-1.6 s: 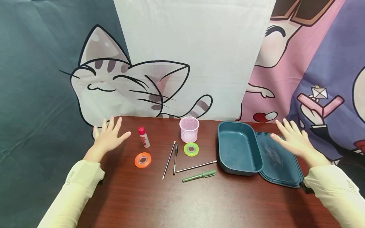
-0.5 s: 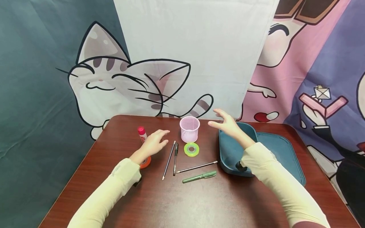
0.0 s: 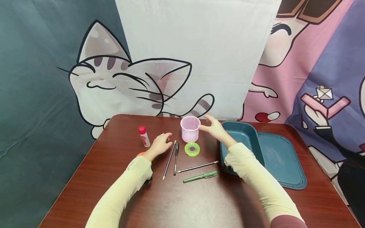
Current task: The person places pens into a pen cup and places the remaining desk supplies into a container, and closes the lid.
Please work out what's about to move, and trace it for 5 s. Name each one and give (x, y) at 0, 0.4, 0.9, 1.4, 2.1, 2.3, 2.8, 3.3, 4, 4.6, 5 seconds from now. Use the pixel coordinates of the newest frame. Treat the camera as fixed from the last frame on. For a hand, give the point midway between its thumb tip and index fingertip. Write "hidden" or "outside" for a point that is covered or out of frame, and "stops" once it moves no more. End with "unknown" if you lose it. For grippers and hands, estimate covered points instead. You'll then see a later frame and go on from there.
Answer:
dark striped pencil: (169, 160) (169, 160) (169, 160) (169, 161) (169, 160) (168, 160) (169, 156) (172, 137) (177, 111) (179, 116) (183, 120)
left hand: (171, 139) (171, 142) (173, 141) (175, 143) (174, 143) (174, 143) (173, 137) (172, 119) (163, 94) (167, 102) (173, 106)
right hand: (201, 121) (198, 123) (196, 125) stops

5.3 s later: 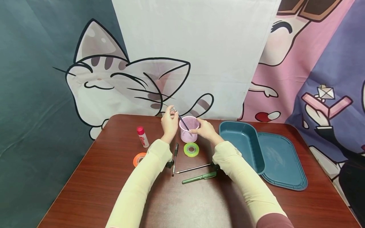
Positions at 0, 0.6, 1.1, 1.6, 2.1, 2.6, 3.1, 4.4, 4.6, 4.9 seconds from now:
black and clear pen: (175, 160) (175, 160) (175, 160) (175, 160) (175, 160) (175, 160) (174, 160) (171, 144) (171, 135) (172, 125)
left hand: (174, 109) (176, 111) (172, 115) (172, 124) (176, 139) (177, 146) (177, 147) (174, 129) (173, 121) (171, 110)

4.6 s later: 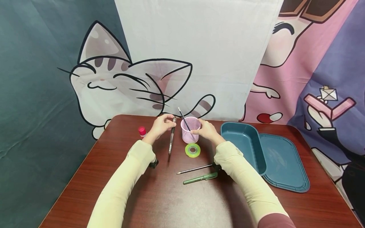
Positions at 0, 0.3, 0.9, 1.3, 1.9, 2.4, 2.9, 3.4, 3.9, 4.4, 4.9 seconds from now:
black and clear pen: (172, 136) (173, 125) (175, 110) (180, 114) (185, 123) (188, 125) stops
left hand: (174, 121) (173, 110) (167, 97) (173, 101) (181, 110) (185, 113) (187, 115) (182, 117) (183, 123) stops
right hand: (194, 126) (194, 126) (194, 126) (194, 126) (194, 126) (194, 126) (194, 125) (194, 126) (194, 126) (195, 125) (199, 135)

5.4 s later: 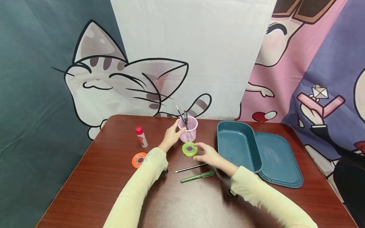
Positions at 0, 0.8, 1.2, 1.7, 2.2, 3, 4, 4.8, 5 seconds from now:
green pen: (198, 177) (198, 177) (198, 177) (198, 176) (199, 179) (206, 149) (201, 120) (192, 126) (191, 127)
right hand: (194, 152) (201, 174) (203, 178) (206, 180) (208, 181) (216, 147) (210, 111) (199, 114) (197, 116)

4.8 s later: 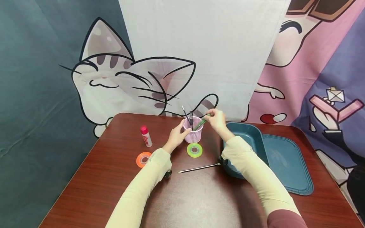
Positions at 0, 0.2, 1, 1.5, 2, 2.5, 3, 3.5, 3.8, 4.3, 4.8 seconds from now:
right hand: (205, 115) (203, 116) (208, 119) (209, 130) (207, 143) (205, 151) (204, 161) (205, 166) (206, 169) (209, 176) (213, 182)

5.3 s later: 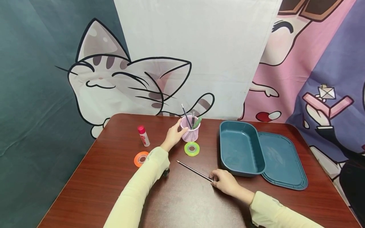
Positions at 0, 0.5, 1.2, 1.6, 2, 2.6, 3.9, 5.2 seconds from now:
dark striped pencil: (196, 172) (195, 172) (205, 164) (217, 147) (222, 126) (213, 109) (200, 121) (197, 124)
right hand: (212, 182) (213, 183) (227, 171) (236, 149) (242, 126) (230, 108) (208, 114) (222, 119)

